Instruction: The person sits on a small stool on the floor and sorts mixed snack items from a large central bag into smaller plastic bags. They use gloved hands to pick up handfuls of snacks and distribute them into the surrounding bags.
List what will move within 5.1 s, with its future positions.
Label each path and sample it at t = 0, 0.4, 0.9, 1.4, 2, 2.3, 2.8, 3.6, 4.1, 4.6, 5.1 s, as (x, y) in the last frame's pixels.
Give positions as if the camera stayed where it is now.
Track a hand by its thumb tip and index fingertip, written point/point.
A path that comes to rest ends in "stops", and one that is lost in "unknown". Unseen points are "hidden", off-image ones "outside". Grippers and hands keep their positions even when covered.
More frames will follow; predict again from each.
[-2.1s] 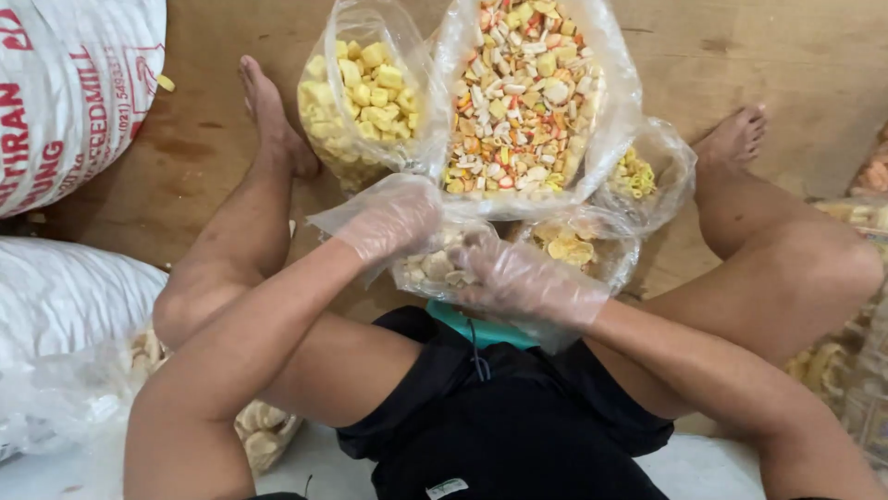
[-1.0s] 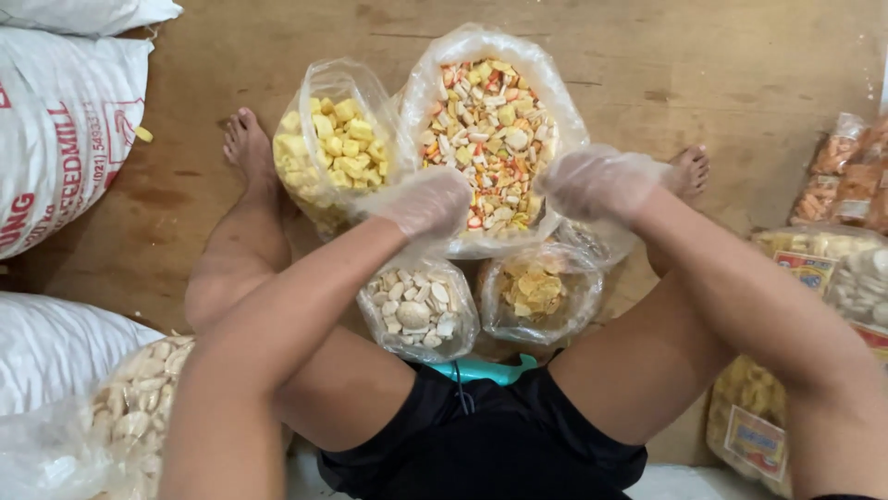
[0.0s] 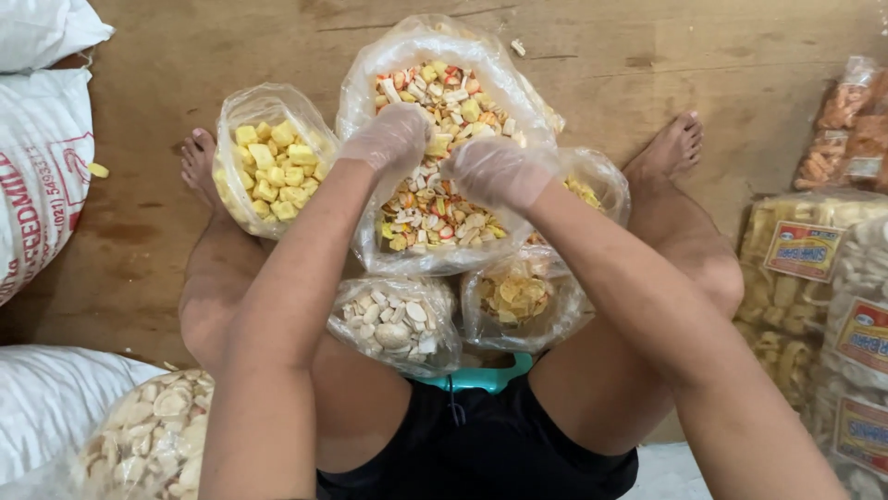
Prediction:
left hand: (418, 145)/(417, 158) (414, 165)/(411, 166) (415, 178)/(410, 180) (416, 172)/(411, 170) (437, 195)/(446, 210) (453, 226)/(444, 218) (414, 198)/(418, 200) (409, 219)/(407, 224) (397, 340)/(394, 326) (435, 315)/(424, 308) (417, 317)/(416, 319)
right hand: (470, 177)/(462, 192) (450, 188)/(448, 202) (459, 199)/(467, 199) (448, 142)/(452, 150) (416, 154)/(434, 155) (441, 138)/(455, 144) (464, 151)/(470, 160) (459, 234)/(490, 239) (427, 378)/(452, 368) (442, 328)/(449, 315) (438, 317)/(435, 306)

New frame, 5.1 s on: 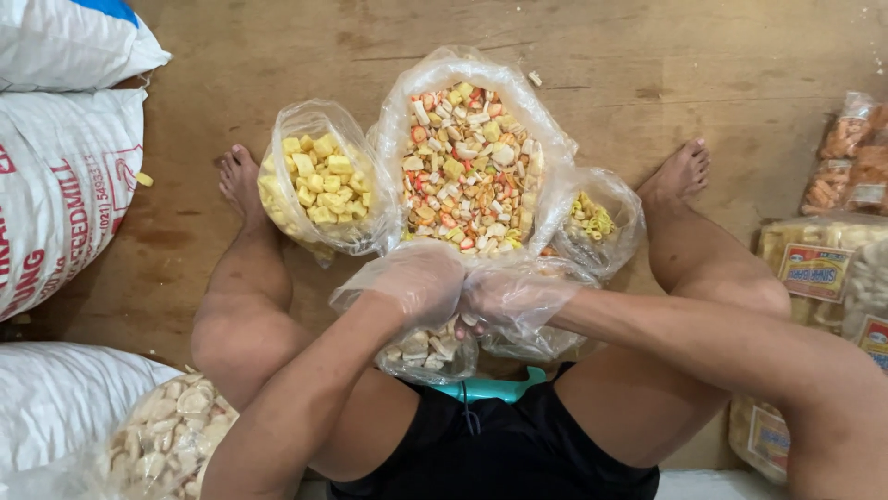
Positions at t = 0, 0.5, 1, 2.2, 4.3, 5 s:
left hand: (439, 315)/(437, 317) (432, 329)/(426, 318) (468, 283)/(442, 283) (464, 170)/(462, 174) (428, 290)/(421, 298) (406, 315)/(391, 313)
right hand: (459, 314)/(455, 306) (459, 295)/(447, 291) (459, 271)/(438, 270) (502, 170)/(506, 177) (489, 283)/(490, 278) (455, 337)/(459, 347)

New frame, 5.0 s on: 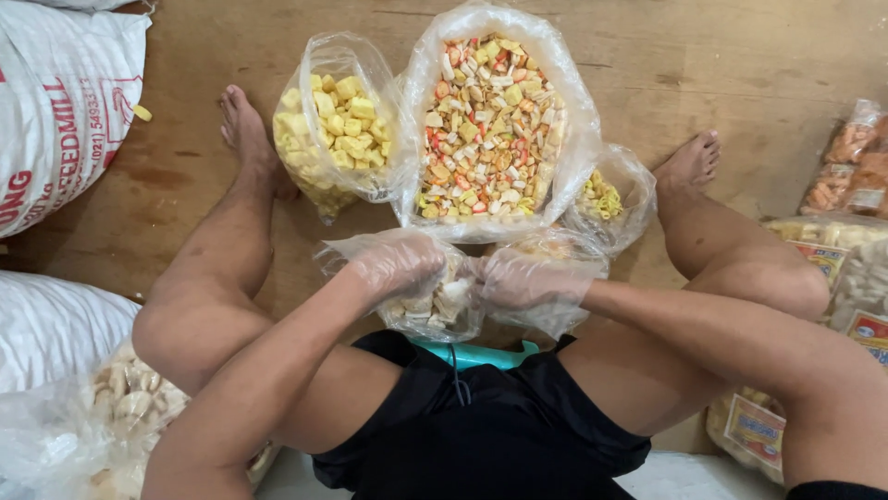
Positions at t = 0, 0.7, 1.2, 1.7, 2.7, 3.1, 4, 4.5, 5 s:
left hand: (415, 274)/(399, 271) (449, 315)/(431, 299) (439, 234)/(431, 230) (454, 206)/(452, 206) (445, 197)/(441, 201) (438, 215)/(447, 210) (448, 207)/(453, 213) (463, 212)/(456, 210) (437, 225)/(437, 228)
right hand: (467, 295)/(470, 306) (460, 303)/(465, 297) (528, 179)/(542, 182) (517, 161)/(527, 173) (489, 178)/(499, 188) (494, 130)/(510, 141) (536, 177)/(532, 192) (465, 235)/(470, 245) (453, 284)/(454, 290)

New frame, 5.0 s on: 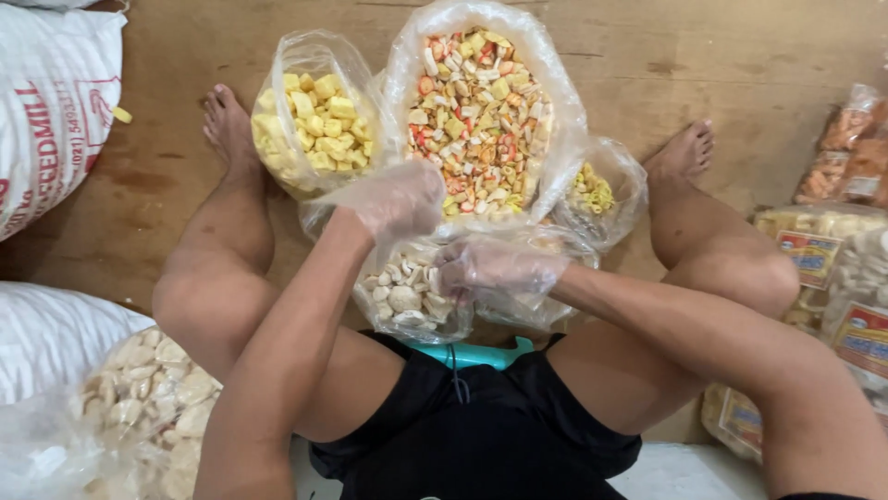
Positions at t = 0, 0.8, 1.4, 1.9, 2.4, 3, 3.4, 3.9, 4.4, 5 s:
left hand: (422, 225)/(422, 227) (391, 301)/(385, 281) (424, 222)/(420, 230) (449, 197)/(452, 200) (462, 188)/(459, 197) (440, 168)/(436, 163) (429, 158)/(426, 170) (442, 140)/(435, 158) (408, 117)/(404, 134) (403, 164)/(400, 176)
right hand: (437, 287)/(439, 292) (448, 329)/(417, 309) (477, 274)/(457, 281) (487, 195)/(476, 201) (475, 196)/(488, 202) (478, 183)/(488, 191) (464, 196)/(475, 191) (452, 128)/(452, 129) (430, 156)/(425, 144) (427, 174)/(432, 165)

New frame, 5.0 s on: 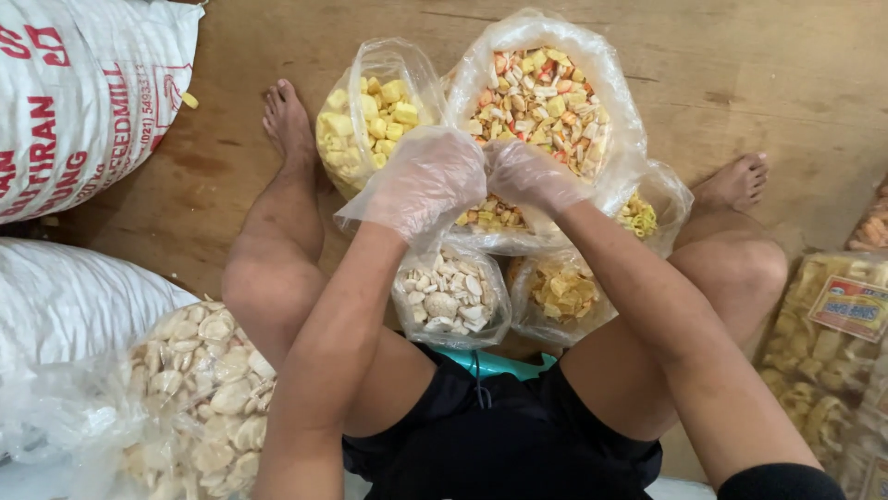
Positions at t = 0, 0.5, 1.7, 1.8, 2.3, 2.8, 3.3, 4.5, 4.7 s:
left hand: (464, 174)/(459, 186) (465, 175)/(460, 190) (526, 306)/(521, 298) (513, 274)/(514, 273) (481, 185)/(487, 191) (514, 186)/(512, 190) (529, 183)/(535, 185) (544, 196)/(535, 201) (546, 185)/(531, 190)
right hand: (481, 186)/(486, 177) (502, 179)/(498, 170) (582, 286)/(591, 283) (581, 274)/(591, 274) (592, 195)/(604, 205) (567, 167)/(569, 177) (552, 173)/(562, 189) (564, 198)/(555, 193) (576, 191)/(559, 178)

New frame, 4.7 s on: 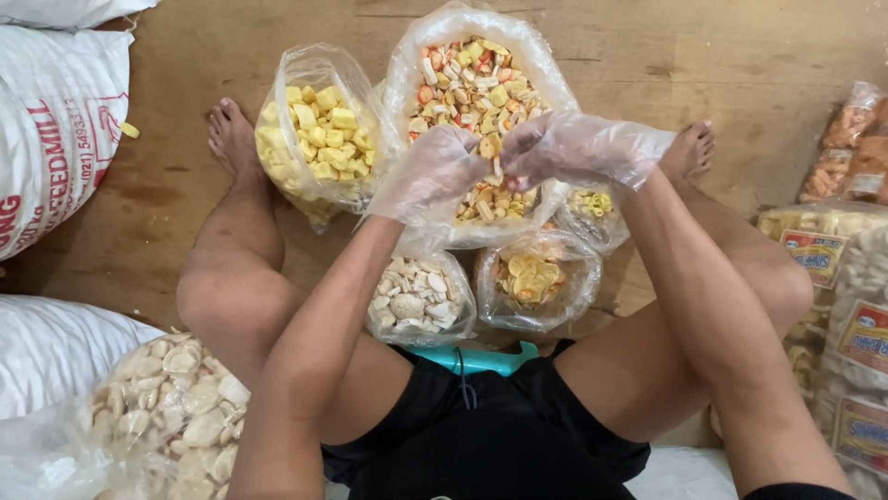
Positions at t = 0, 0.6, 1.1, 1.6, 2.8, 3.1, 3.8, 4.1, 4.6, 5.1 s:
left hand: (485, 176)/(472, 183) (492, 176)/(470, 175) (498, 163)/(494, 168) (470, 158)/(460, 179) (491, 177)/(489, 181) (480, 146)/(478, 149) (454, 153)/(452, 161) (448, 160)/(446, 168) (438, 181)/(439, 186) (446, 189)/(447, 196)
right hand: (510, 178)/(494, 168) (520, 113)/(521, 118) (492, 141)/(493, 130) (515, 116)/(510, 132) (513, 151)/(533, 153) (509, 163)/(529, 167) (529, 157)/(532, 169) (516, 160)/(524, 166) (525, 174)/(527, 180) (525, 178)/(521, 190)

